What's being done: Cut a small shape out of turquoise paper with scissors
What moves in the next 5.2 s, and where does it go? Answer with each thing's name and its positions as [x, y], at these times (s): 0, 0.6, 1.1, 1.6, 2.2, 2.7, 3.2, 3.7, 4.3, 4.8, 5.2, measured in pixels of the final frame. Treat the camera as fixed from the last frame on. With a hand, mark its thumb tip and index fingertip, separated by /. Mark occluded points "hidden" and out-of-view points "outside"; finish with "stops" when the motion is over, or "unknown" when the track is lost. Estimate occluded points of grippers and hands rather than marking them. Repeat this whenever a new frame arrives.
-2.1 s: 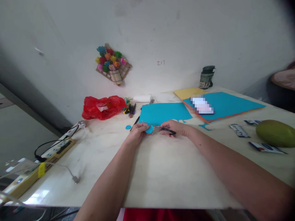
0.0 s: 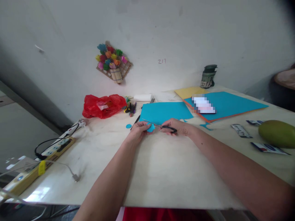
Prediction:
black-handled scissors: [161, 126] [161, 127] [161, 127] [161, 126] [161, 127] [161, 126] [160, 126] [161, 126] [161, 120] stops
left hand: [151, 125]/[150, 126] [151, 125]/[149, 126] [151, 125]/[149, 126] [151, 125]/[149, 126] [151, 125]/[149, 126] [152, 125]/[150, 127] [151, 124]/[149, 126] [151, 125]/[149, 126] [154, 127]/[151, 128] [156, 129]/[153, 129] [155, 126]/[152, 126]
right hand: [159, 131]/[161, 132] [159, 131]/[161, 133] [160, 131]/[162, 133] [159, 131]/[160, 133] [160, 131]/[163, 133] [160, 131]/[161, 133] [160, 131]/[160, 133] [160, 130]/[161, 132] [160, 129]/[159, 124] [157, 129]/[157, 122] [156, 128]/[157, 121]

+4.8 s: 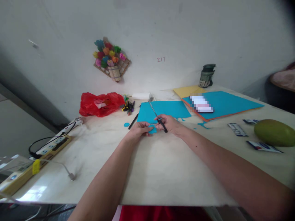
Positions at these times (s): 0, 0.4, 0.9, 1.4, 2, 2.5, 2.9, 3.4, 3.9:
black-handled scissors: [158, 117] [158, 117] [162, 113] [158, 117] [159, 118] [161, 123] stops
small turquoise paper piece: [153, 129] [151, 127] [151, 126] [154, 129] [148, 122] stops
left hand: [154, 128]/[151, 128] [153, 125]/[150, 125] [153, 125]/[151, 125] [155, 127]/[152, 127] [150, 121]/[147, 122] stops
right hand: [155, 127]/[155, 120] [154, 126]/[155, 119] [158, 122]/[159, 116] [157, 126]/[156, 118] [157, 124]/[159, 123] [161, 127]/[161, 128] stops

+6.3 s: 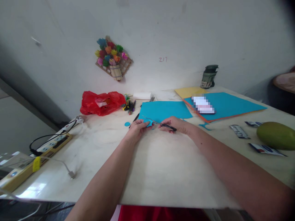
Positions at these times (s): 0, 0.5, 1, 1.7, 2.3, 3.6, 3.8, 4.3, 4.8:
left hand: [149, 123]/[148, 124] [150, 123]/[148, 123] [149, 122]/[148, 123] [151, 122]/[150, 123] [151, 123]/[149, 124] [145, 107]/[145, 112] [138, 109]/[137, 115] [146, 116]/[145, 118] [152, 120]/[149, 121]

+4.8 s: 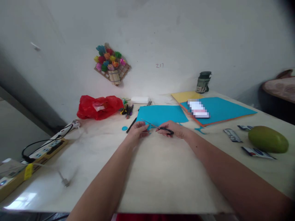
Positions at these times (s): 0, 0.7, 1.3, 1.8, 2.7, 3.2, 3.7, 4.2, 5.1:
black-handled scissors: [158, 127] [157, 126] [158, 122] [155, 123] [161, 122] [160, 127] stops
small turquoise paper piece: [148, 127] [143, 151] [148, 138] [152, 137] [147, 126] stops
left hand: [149, 125]/[146, 125] [144, 146]/[142, 140] [148, 138]/[145, 135] [155, 135]/[151, 129] [148, 126]/[144, 126] stops
right hand: [157, 132]/[156, 133] [157, 130]/[157, 132] [156, 132]/[156, 127] [155, 133]/[154, 126] [159, 126]/[161, 128] [159, 131]/[160, 132] [158, 133]/[159, 133] stops

